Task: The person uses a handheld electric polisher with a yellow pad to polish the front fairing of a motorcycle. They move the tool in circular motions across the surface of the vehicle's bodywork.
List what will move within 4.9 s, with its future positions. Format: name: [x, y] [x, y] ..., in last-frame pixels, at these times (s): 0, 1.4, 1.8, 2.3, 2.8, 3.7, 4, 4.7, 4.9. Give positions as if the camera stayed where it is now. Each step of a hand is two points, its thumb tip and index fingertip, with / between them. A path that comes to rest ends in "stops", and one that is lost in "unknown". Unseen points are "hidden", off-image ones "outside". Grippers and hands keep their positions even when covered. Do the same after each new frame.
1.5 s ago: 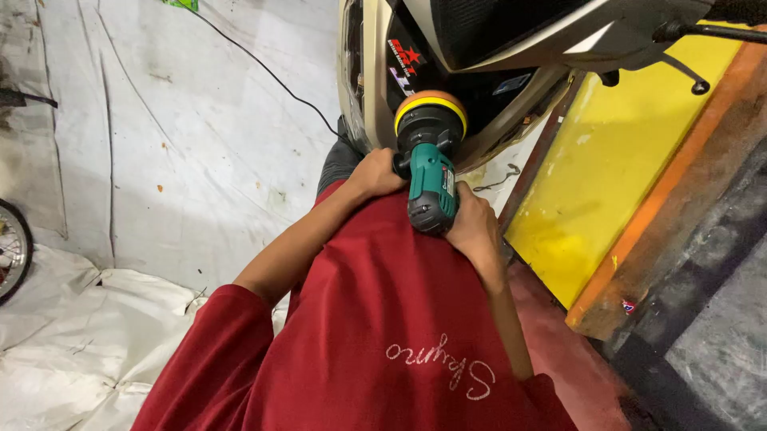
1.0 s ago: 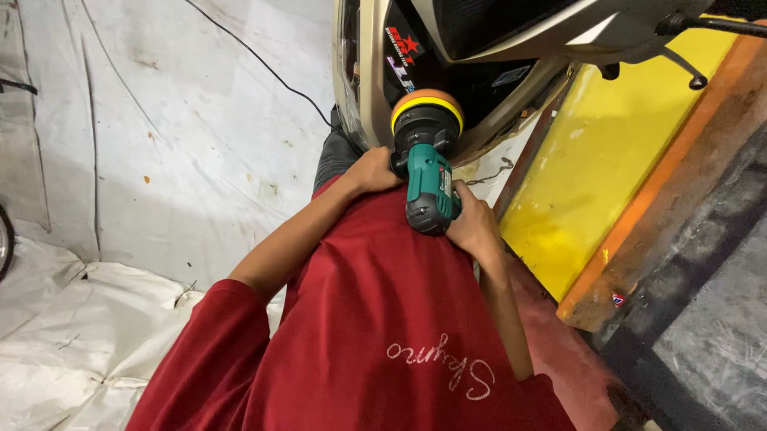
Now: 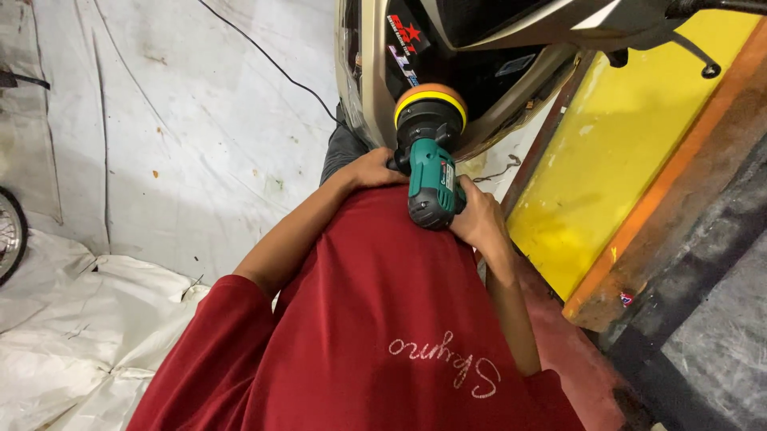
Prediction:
left hand: [407, 180]/[405, 174] [411, 177]/[413, 168] [410, 176]/[411, 170] [410, 174]/[406, 168] [406, 169]/[404, 164] [398, 165]/[394, 158] stops
right hand: [439, 210]/[454, 185] [443, 216]/[456, 196] [443, 219]/[455, 194] [437, 214]/[451, 192] [425, 212]/[447, 187] [417, 200]/[437, 182] [419, 200]/[437, 182] [419, 204]/[441, 184] [422, 205]/[439, 182]

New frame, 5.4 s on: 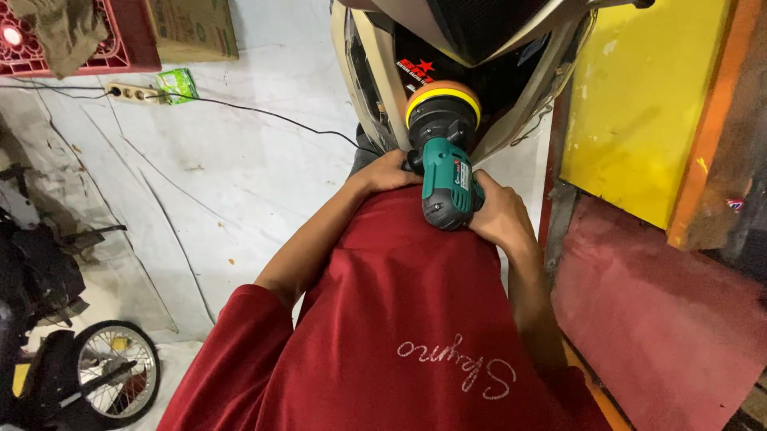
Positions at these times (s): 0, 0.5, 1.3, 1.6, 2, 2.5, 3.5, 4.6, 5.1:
left hand: [424, 182]/[426, 172] [428, 185]/[430, 177] [432, 184]/[428, 181] [431, 184]/[427, 177] [439, 185]/[434, 178] stops
right hand: [458, 211]/[469, 183] [462, 214]/[474, 191] [473, 212]/[478, 180] [470, 212]/[478, 178] [472, 217]/[488, 189] [466, 214]/[484, 190] [487, 213]/[486, 181] [477, 210]/[487, 178] [476, 204]/[483, 173]

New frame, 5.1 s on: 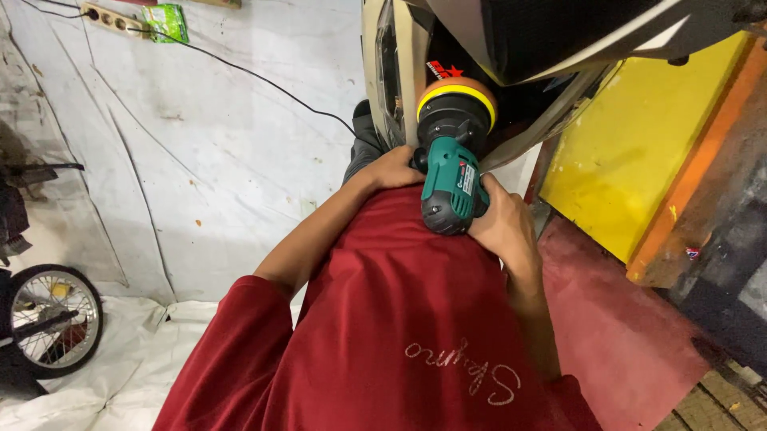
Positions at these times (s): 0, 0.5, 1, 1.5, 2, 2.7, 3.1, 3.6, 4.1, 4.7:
teal electric polisher with yellow pad: [453, 153] [450, 150] [442, 145] [434, 138] [428, 142] [433, 148] [436, 150] [439, 151] [440, 153] [447, 156]
left hand: [428, 180]/[427, 168] [426, 177]/[423, 172] [423, 174]/[424, 170] [424, 168]/[430, 157] [422, 171]/[427, 153] [426, 178]/[432, 153] [426, 176]/[431, 152] [430, 177]/[434, 162] [428, 178]/[431, 165] [432, 183]/[436, 169]
right hand: [466, 213]/[479, 183] [466, 210]/[475, 182] [458, 201]/[471, 168] [458, 190]/[468, 162] [458, 201]/[472, 171] [467, 209]/[479, 182] [464, 212]/[478, 178] [468, 213]/[480, 184] [470, 214]/[480, 180] [475, 219]/[484, 181]

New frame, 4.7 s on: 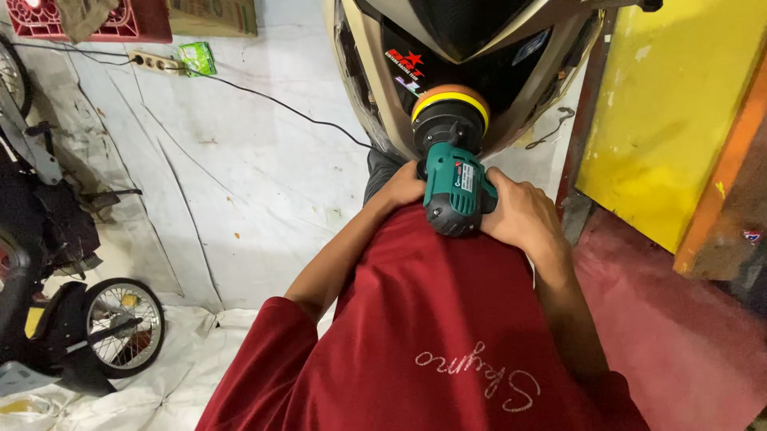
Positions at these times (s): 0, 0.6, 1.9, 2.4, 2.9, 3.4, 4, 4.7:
teal electric polisher with yellow pad: [452, 157] [458, 159] [456, 163] [460, 159] [471, 151] [478, 153] stops
left hand: [442, 186]/[447, 171] [450, 186]/[452, 170] [452, 185]/[455, 180] [455, 183]/[454, 177] [459, 181]/[453, 173] [462, 186]/[458, 175] stops
right hand: [483, 215]/[489, 176] [492, 217]/[496, 174] [498, 213]/[494, 176] [487, 219]/[490, 179] [501, 214]/[503, 180] [509, 210]/[508, 183] [516, 201]/[513, 171] [514, 210]/[510, 169]

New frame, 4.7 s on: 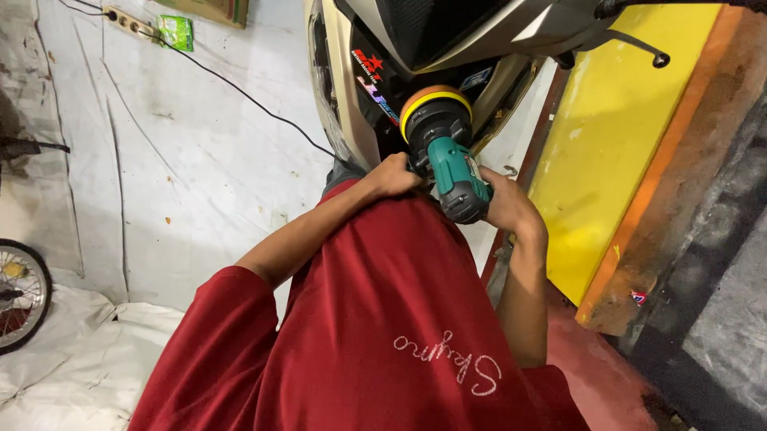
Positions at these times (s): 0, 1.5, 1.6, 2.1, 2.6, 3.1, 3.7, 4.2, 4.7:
teal electric polisher with yellow pad: [447, 151] [439, 156] [439, 156] [440, 156] [444, 156] [447, 158] [446, 165] [443, 168] [437, 168]
left hand: [424, 184]/[423, 177] [424, 190]/[433, 177] [425, 191]/[434, 175] [427, 188]/[429, 179] [429, 187]/[422, 186] [429, 186]/[417, 187] [420, 189]/[410, 188] [413, 189]/[407, 189] [408, 189]/[404, 190]
right hand: [467, 208]/[468, 172] [457, 210]/[462, 180] [455, 209]/[461, 179] [452, 206]/[455, 176] [454, 203]/[455, 177] [450, 204]/[455, 180] [445, 205]/[448, 190] [437, 203]/[442, 195] [434, 207]/[440, 200]

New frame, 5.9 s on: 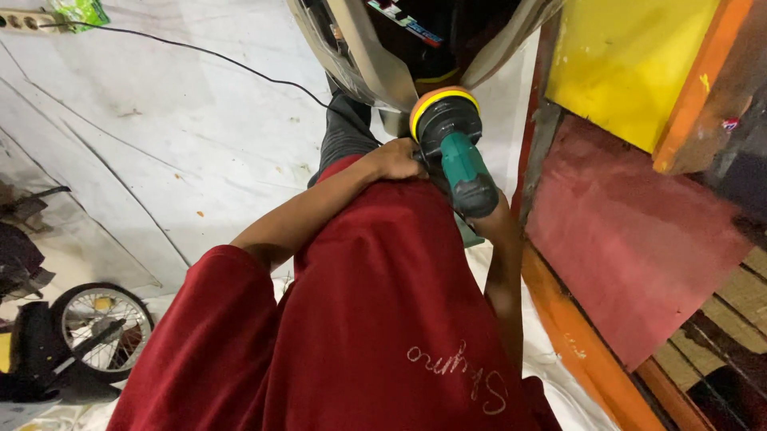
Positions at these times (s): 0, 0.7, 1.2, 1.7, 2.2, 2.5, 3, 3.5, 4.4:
left hand: [426, 177]/[429, 160] [422, 178]/[422, 161] [417, 179]/[410, 168] [415, 173]/[411, 163] [413, 170]/[413, 160] [412, 170]/[411, 160] [412, 170]/[410, 159] [410, 167]/[408, 158] [415, 163]/[408, 153]
right hand: [461, 207]/[464, 197] [453, 203]/[463, 178] [446, 215]/[452, 202] [445, 210]/[452, 192] [457, 202]/[464, 180] [450, 208]/[458, 187] [448, 204]/[455, 188] [450, 206]/[468, 180] [449, 190]/[455, 173]

